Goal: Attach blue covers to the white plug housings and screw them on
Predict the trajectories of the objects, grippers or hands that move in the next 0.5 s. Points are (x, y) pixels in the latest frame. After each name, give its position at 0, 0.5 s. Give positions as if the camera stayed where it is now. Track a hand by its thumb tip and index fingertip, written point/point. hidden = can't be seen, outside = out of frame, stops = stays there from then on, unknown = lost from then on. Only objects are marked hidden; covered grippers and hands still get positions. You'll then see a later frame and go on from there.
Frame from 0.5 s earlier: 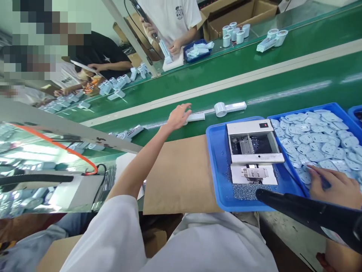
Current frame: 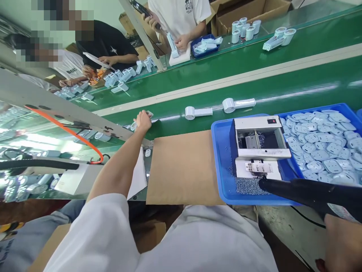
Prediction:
white plug housing: (141, 121) (200, 191)
left hand: (165, 108)/(161, 105) (202, 205)/(207, 165)

